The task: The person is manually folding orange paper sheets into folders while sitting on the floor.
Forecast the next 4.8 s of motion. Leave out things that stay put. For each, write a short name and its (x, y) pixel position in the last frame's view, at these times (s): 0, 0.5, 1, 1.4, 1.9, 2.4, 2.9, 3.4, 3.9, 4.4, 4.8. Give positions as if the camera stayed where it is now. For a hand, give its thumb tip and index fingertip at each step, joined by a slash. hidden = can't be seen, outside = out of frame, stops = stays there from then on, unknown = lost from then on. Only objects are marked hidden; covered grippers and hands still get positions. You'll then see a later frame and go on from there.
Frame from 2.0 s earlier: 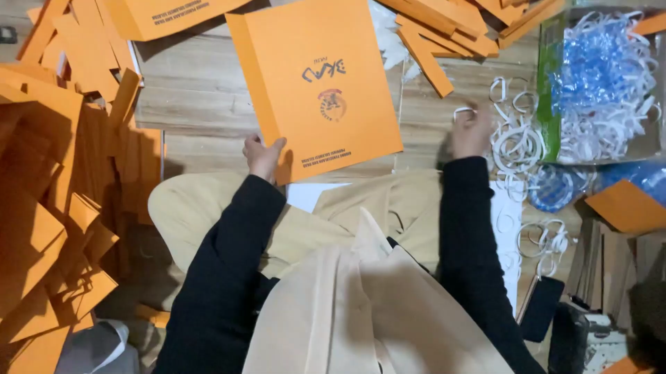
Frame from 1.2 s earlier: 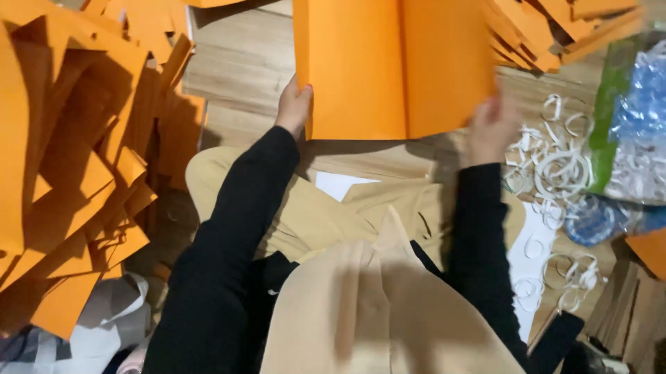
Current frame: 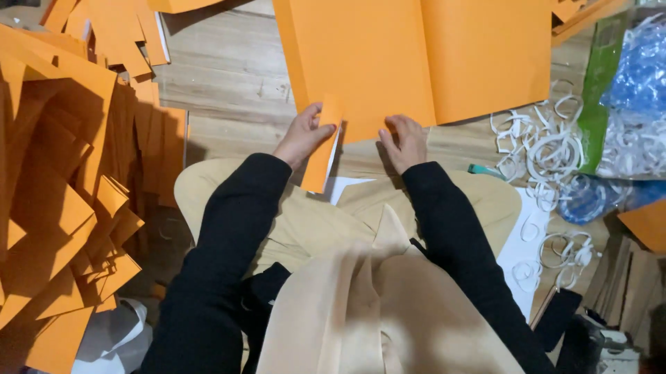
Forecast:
orange adhesive paper strip: (325, 145) (367, 135) (366, 125) (358, 115) (351, 101) (359, 117) (361, 129) (360, 130) (359, 123) (367, 117) (376, 120)
left hand: (336, 126)/(334, 109) (345, 139)/(341, 135) (342, 126)/(341, 121) (338, 123)/(338, 114) (327, 110)/(326, 83) (329, 119)/(329, 96) (330, 126)/(329, 107) (332, 125)/(334, 108) (339, 121)/(341, 97) (333, 111)/(338, 90) (339, 122)/(344, 101)
right hand: (380, 131)/(387, 118) (390, 129)/(404, 126) (335, 150)/(330, 143) (334, 141)/(332, 135) (333, 137)/(333, 136) (331, 148)/(333, 145) (331, 157)/(335, 158) (332, 156)/(337, 154) (340, 148)/(343, 150) (441, 128)/(442, 126) (372, 138)/(371, 136)

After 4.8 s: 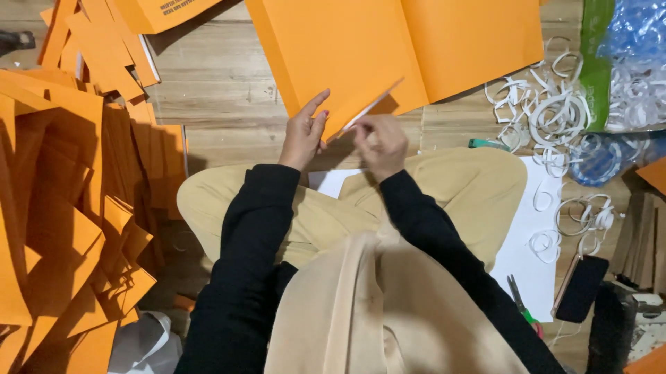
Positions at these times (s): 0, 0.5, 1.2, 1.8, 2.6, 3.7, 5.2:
orange printed folder: (406, 36) (406, 36) (406, 36) (412, 40) (421, 49) stops
orange adhesive paper strip: (360, 106) (349, 58) (371, 97) (390, 94) (370, 112) stops
left hand: (325, 114)/(327, 92) (338, 114)/(331, 85) (377, 152)/(393, 139) (307, 109)/(305, 87) (331, 123)/(323, 97) (336, 125)/(325, 102) (337, 127)/(320, 96)
right hand: (358, 125)/(356, 122) (557, 124)/(558, 121) (372, 98)/(374, 99) (382, 96)/(383, 95) (357, 120)/(368, 120) (356, 121)/(370, 118) (376, 124)/(390, 104)

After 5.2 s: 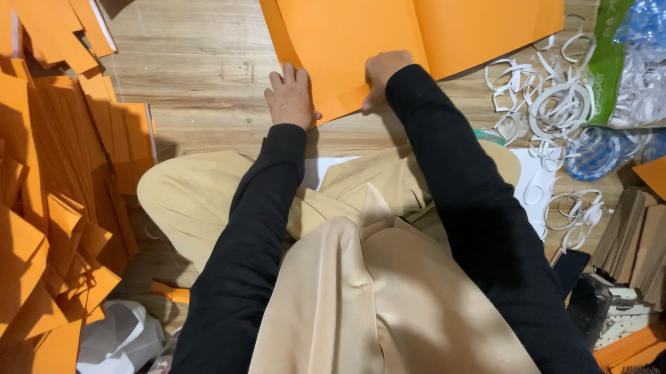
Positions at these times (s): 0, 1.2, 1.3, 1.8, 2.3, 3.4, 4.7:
orange printed folder: (414, 29) (411, 29) (412, 29) (406, 23) (406, 35) (406, 2) (406, 26)
left hand: (320, 115)/(300, 79) (320, 115)/(300, 81) (319, 115)/(300, 80) (345, 128)/(352, 110) (334, 139)/(334, 127) (272, 80)/(264, 78) (108, 31)/(94, 12)
right hand: (361, 114)/(379, 91) (373, 102)/(384, 79) (374, 102)/(388, 87) (378, 98)/(406, 66) (382, 129)/(381, 110) (402, 116)/(407, 92) outside/(619, 11)

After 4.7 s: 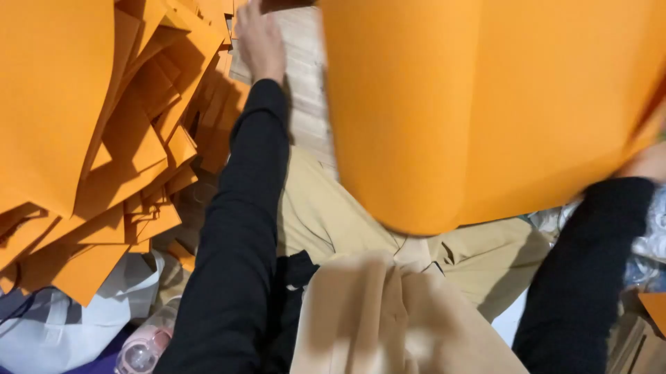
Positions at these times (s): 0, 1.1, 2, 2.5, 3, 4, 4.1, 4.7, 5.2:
orange printed folder: (479, 104) (394, 64) (386, 75) (386, 75) (386, 75) (386, 75) (386, 75) (386, 75) (390, 71)
orange adhesive paper strip: hidden outside (428, 144) (426, 146) (426, 149) (442, 121) (443, 132) (419, 145) (432, 153)
left hand: (265, 19)/(263, 3) (297, 12)/(301, 10) (394, 158)/(398, 142) (391, 159)/(391, 147) (387, 157)/(388, 146) (398, 152)/(399, 145) (405, 166)/(403, 161) (424, 161)/(426, 156) (437, 156)/(422, 157)
right hand: (661, 132)/(658, 151) (515, 111)/(520, 104) (407, 170)/(407, 163) (405, 174)/(404, 170) (399, 169)/(401, 168) (478, 185)/(489, 171) (417, 186)/(442, 153) (449, 166)/(455, 150) (481, 159)/(486, 157)

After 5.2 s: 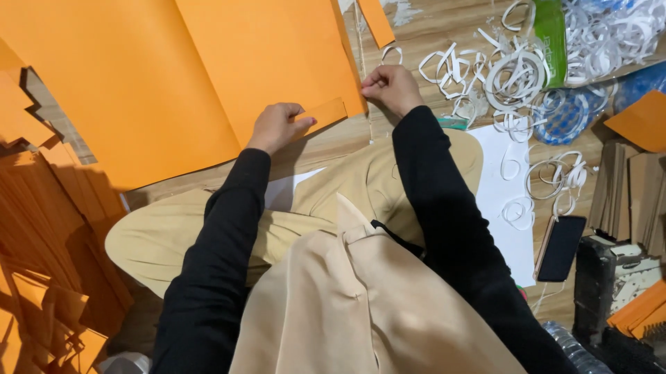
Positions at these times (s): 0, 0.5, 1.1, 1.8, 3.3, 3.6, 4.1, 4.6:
orange printed folder: (203, 68) (208, 67) (205, 72) (204, 73) (207, 84) (206, 85) (209, 88) (214, 95)
left hand: (316, 119)/(302, 129) (324, 116)/(303, 123) (323, 115)/(305, 123) (322, 117)/(305, 122) (318, 118)/(306, 119) (317, 118)/(304, 118) (312, 121)/(297, 115) (277, 139)/(260, 129)
right hand: (363, 92)/(365, 87) (356, 101)/(367, 90) (354, 103)/(366, 90) (351, 103)/(365, 89) (342, 109)/(366, 87) stops

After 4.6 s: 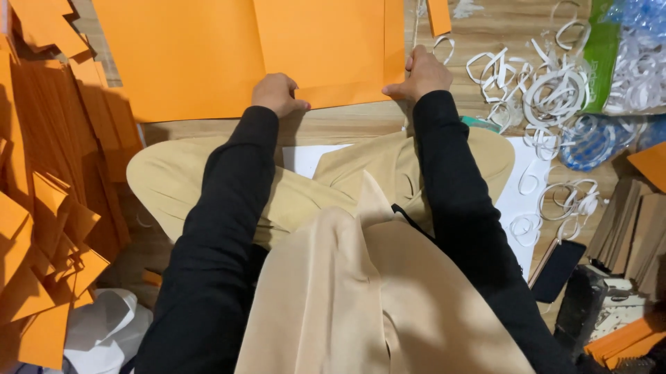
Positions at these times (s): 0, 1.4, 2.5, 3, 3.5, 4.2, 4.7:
orange printed folder: (260, 47) (258, 39) (312, 20) (318, 12) hidden hidden hidden
left hand: (311, 107)/(294, 94) (320, 130)/(318, 115) (321, 120)/(326, 89) (270, 58)/(256, 42) unknown
right hand: (382, 91)/(413, 69) (361, 125)/(361, 104) (376, 86)/(367, 73) (376, 78)/(386, 67) (371, 71)/(377, 59) (346, 57)/(356, 31) outside

